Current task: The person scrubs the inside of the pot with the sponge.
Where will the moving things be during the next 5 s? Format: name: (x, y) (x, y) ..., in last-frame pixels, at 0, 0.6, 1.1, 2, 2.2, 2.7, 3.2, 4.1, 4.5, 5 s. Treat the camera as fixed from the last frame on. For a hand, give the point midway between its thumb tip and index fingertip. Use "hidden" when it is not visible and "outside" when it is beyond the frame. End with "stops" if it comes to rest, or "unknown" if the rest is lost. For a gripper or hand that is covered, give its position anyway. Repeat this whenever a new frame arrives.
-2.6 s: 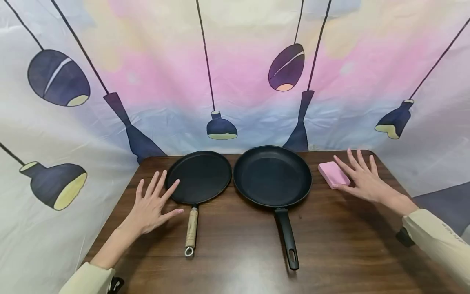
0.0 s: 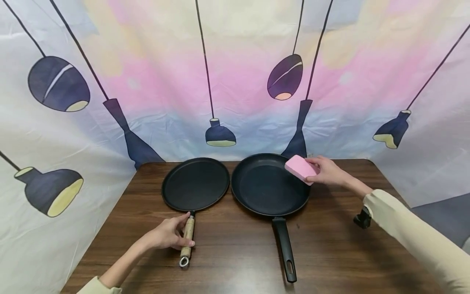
pink sponge: (301, 169) (245, 174) (217, 181) (204, 191) (202, 191) (199, 193) (199, 193) (198, 195) (186, 199) (186, 199)
right hand: (300, 169) (242, 175) (215, 181) (203, 190) (201, 192) (199, 195) (199, 195) (196, 198) (184, 204) (185, 204)

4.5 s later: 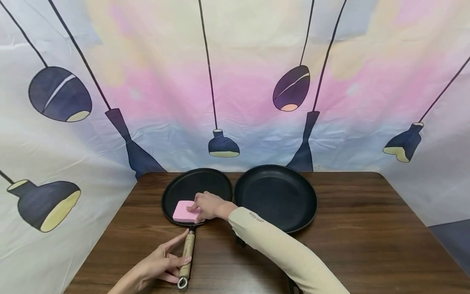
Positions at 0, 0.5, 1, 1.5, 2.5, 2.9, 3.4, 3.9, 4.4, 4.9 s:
pink sponge: (187, 212) (187, 211) (187, 211) (181, 209) (181, 187) (206, 178) (209, 189) (210, 188) (210, 188) (208, 192)
right hand: (184, 216) (186, 217) (185, 217) (179, 213) (179, 191) (201, 181) (209, 195) stops

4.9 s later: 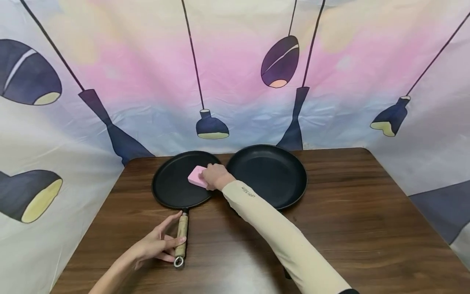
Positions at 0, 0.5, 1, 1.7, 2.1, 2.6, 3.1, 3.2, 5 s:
pink sponge: (199, 176) (195, 183) (200, 171) (191, 193) (202, 167) (189, 191) (201, 165) (195, 171) (177, 185)
right hand: (199, 183) (193, 189) (197, 177) (191, 193) (198, 175) (188, 191) (197, 174) (194, 178) (176, 186)

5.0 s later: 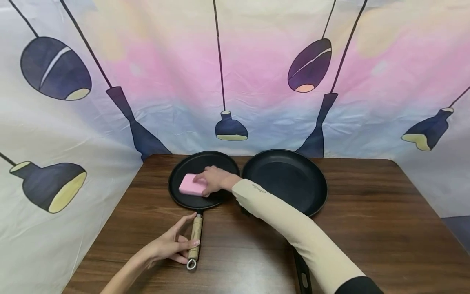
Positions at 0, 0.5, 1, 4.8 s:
pink sponge: (193, 185) (187, 178) (205, 162) (217, 175)
right hand: (192, 186) (186, 183) (197, 168) (214, 182)

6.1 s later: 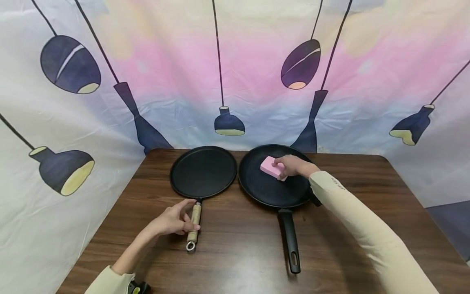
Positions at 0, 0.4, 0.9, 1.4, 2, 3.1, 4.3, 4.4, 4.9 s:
pink sponge: (273, 167) (272, 168) (273, 156) (298, 168) (294, 195) (271, 153) (314, 187) (312, 189) (287, 198)
left hand: (192, 215) (246, 222) (291, 232) (289, 230) stops
right hand: (270, 172) (270, 171) (269, 161) (293, 170) (286, 197) (268, 158) (304, 188) (302, 190) (277, 196)

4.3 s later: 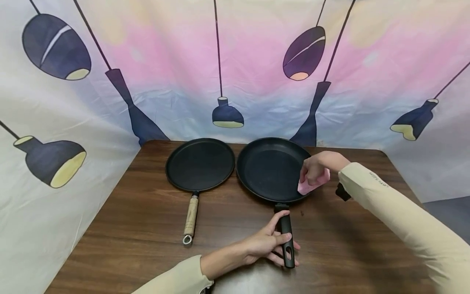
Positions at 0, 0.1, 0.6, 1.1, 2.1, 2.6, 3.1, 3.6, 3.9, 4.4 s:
pink sponge: (314, 182) (312, 184) (286, 193) (255, 177) (281, 153) (264, 147) (289, 147) (311, 178) (298, 187) (261, 182)
right hand: (303, 183) (301, 185) (277, 191) (247, 174) (273, 151) (261, 153) (288, 153) (306, 177) (295, 186) (253, 177)

